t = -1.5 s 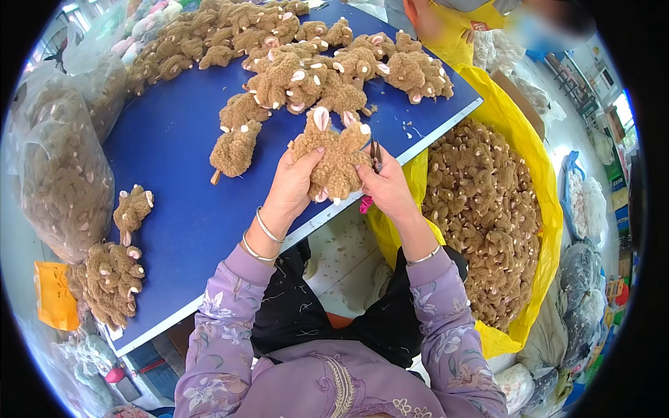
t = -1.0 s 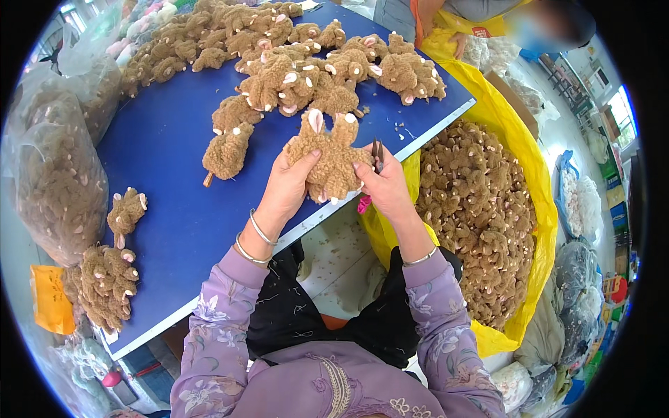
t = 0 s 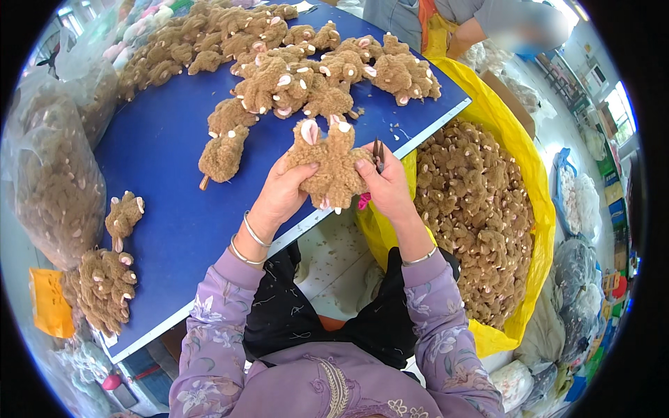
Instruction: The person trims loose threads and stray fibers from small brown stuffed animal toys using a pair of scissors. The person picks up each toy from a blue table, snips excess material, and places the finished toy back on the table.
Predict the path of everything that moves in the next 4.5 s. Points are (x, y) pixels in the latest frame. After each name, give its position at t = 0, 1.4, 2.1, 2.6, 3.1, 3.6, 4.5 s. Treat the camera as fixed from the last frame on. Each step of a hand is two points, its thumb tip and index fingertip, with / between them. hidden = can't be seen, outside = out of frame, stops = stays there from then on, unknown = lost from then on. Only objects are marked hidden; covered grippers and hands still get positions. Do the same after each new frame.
small scissors with pink ribbon: (378, 159) (372, 154) (373, 163) (379, 156) (369, 161) (359, 166) (368, 160)
brown plush bunny: (223, 155) (336, 146) (327, 150) (326, 162) (318, 151) (326, 160) (336, 165)
left hand: (314, 166)/(322, 143) (312, 142)/(317, 130) (325, 161)/(323, 143) (315, 148)/(318, 145) (314, 149)/(310, 139) (317, 150)/(320, 148) (324, 154)/(328, 146)
right hand: (356, 160)/(357, 158) (351, 149)/(355, 147) (351, 158)/(356, 152) (361, 155)/(356, 164) (365, 156)/(359, 172) (341, 175)/(340, 170) (350, 160)/(353, 167)

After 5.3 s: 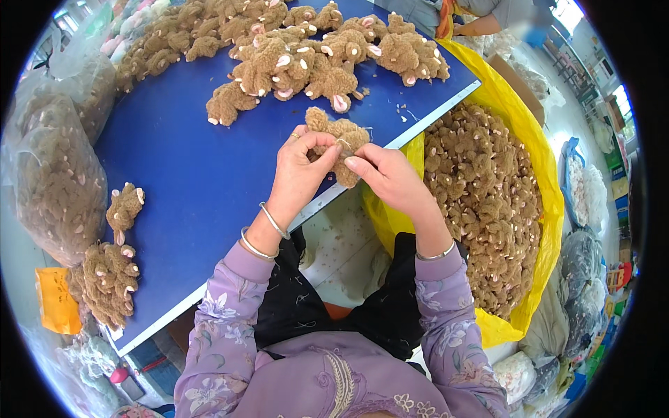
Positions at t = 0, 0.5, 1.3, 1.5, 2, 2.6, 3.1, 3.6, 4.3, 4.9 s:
small scissors with pink ribbon: hidden hidden (376, 144) (385, 141) (380, 145) (371, 162) (362, 177) (363, 173) (417, 130) (414, 125)
brown plush bunny: (340, 143) (340, 142) (343, 153) (349, 142) (342, 139) (348, 137) (346, 127) (348, 125) (376, 127) (340, 140)
left hand: (337, 149)/(333, 146) (340, 156)/(337, 150) (319, 156)/(324, 147) (328, 164)/(331, 150) (342, 158)/(333, 153) (328, 143)/(331, 149) (331, 147)/(333, 152) (337, 149)/(339, 152) (350, 207)/(353, 211) (329, 159)/(338, 141)
right hand: (352, 161)/(361, 168) (346, 154)/(359, 162) (358, 146)/(360, 145) (367, 136)/(370, 138) (362, 137)/(367, 137) (386, 119)/(385, 128) (350, 151)/(351, 177) (352, 145)/(353, 172) (390, 135)/(396, 128) (397, 121)/(383, 126)

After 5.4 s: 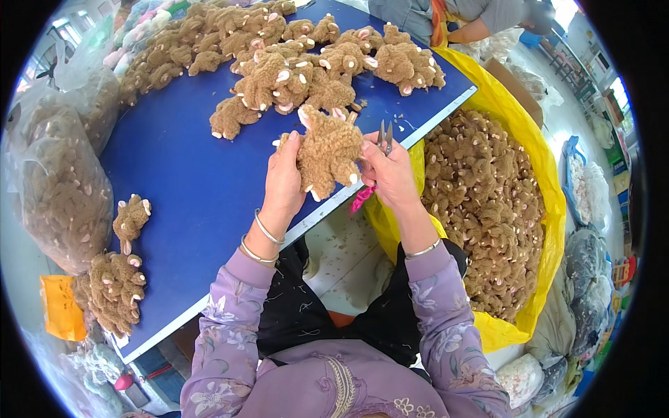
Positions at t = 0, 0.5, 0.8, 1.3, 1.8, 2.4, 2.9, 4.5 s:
small scissors with pink ribbon: (385, 141) (399, 144) (361, 168) (379, 152) (378, 154) (366, 156) (341, 183) hidden
brown plush bunny: (327, 149) (316, 141) (308, 138) (314, 139) (303, 129) (309, 134) (297, 141) hidden
large yellow sack of plush toys: (480, 206) (480, 206) (480, 206) (480, 206) (480, 206) (480, 206) (480, 206) (491, 229)
left hand: (293, 134)/(314, 136) (320, 143)/(322, 134) (310, 139)/(311, 128) (320, 144)/(323, 140) (312, 137)/(313, 138) (324, 145)/(313, 135) (308, 138)/(302, 127) (315, 144)/(328, 150)
right hand: (364, 144)/(362, 145) (380, 137)/(375, 144) (336, 173)/(348, 158) (347, 153)/(357, 147) (347, 157)/(356, 158) (338, 161)/(343, 163) (328, 184)/(337, 173) (489, 193)/(500, 210)

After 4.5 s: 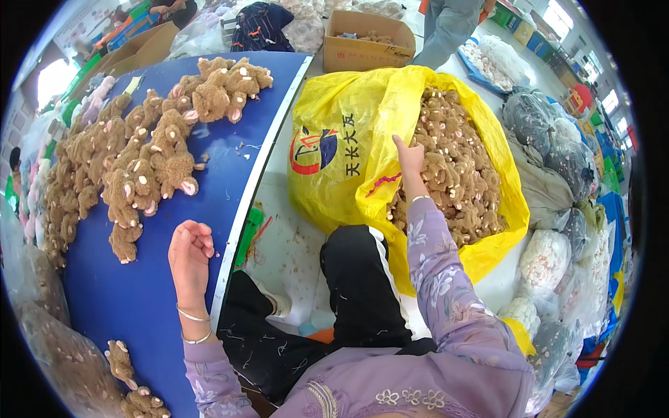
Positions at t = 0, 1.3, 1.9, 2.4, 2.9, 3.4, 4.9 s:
small scissors with pink ribbon: hidden (275, 231) hidden hidden hidden hidden (218, 202)
brown plush bunny: (125, 241) (125, 241) (125, 241) (125, 241) (125, 241) (125, 241) (173, 243)
large yellow sack of plush toys: (418, 167) (412, 166) (399, 162) (382, 152) (396, 161) stops
left hand: (183, 230)/(197, 225) (198, 230)/(204, 227) (194, 238)/(200, 237) (194, 244)/(200, 244) (188, 253)/(194, 249) (191, 252)/(194, 247) (172, 252)/(171, 226)
right hand: (394, 138)/(416, 144) (278, 242)/(282, 240) (341, 110)/(344, 113) (277, 115)/(277, 119) (427, 103)/(430, 106) (335, 208)/(335, 207) (209, 213)/(211, 223)

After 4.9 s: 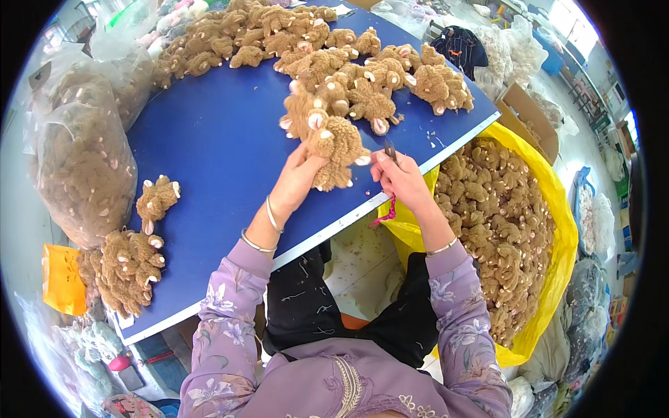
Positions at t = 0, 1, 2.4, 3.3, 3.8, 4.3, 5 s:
small scissors with pink ribbon: (391, 155) (401, 157) (422, 143) (407, 157) (388, 170) (386, 166) (378, 175)
brown plush bunny: (337, 152) (359, 169) (371, 150) (342, 143) stops
left hand: (325, 158)/(335, 138) (345, 159)/(351, 153) (358, 168)/(352, 156) (339, 153)/(345, 151) (335, 151)/(346, 153) (340, 153)/(341, 143) (353, 160)/(350, 161)
right hand: (379, 156)/(369, 164) (381, 164)/(376, 163) (410, 144)/(402, 146) (390, 155)/(386, 155) (366, 170)/(378, 158) (363, 165)/(361, 170) (364, 182)/(374, 178)

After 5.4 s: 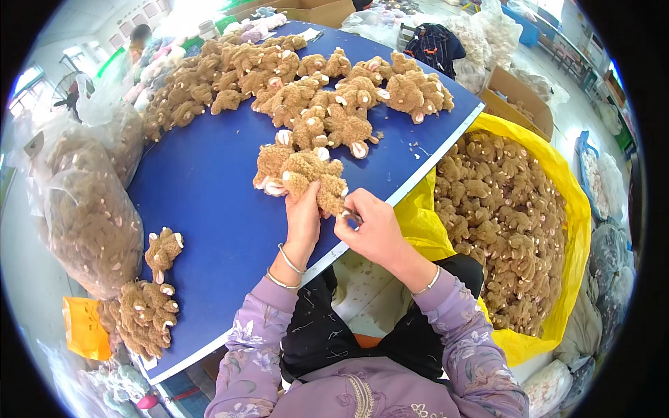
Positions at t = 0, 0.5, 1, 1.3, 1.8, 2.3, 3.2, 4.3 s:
small scissors with pink ribbon: (352, 216) (378, 194) (378, 179) (369, 199) (375, 193) (378, 207) (397, 191) (402, 174)
brown plush bunny: (314, 178) (309, 174) (317, 175) (312, 175) (326, 178) (335, 180) (341, 216) hidden
brown plush bunny: (273, 163) (273, 163) (273, 163) (273, 163) (273, 163) (273, 163) (273, 163) (301, 164)
left hand: (315, 180)/(317, 175) (312, 177)/(320, 177) (330, 183)/(329, 176) (322, 178)/(328, 175) (336, 183)/(340, 185) (286, 168)/(316, 161) (339, 195)/(341, 190) (303, 181)/(287, 157)
right hand: (343, 215)/(353, 210) (357, 199)/(368, 194) (361, 184)/(361, 186) (353, 204)/(354, 189) (358, 193)/(366, 188) (367, 210)/(371, 197) (376, 200)/(376, 190) (384, 180)/(384, 182)

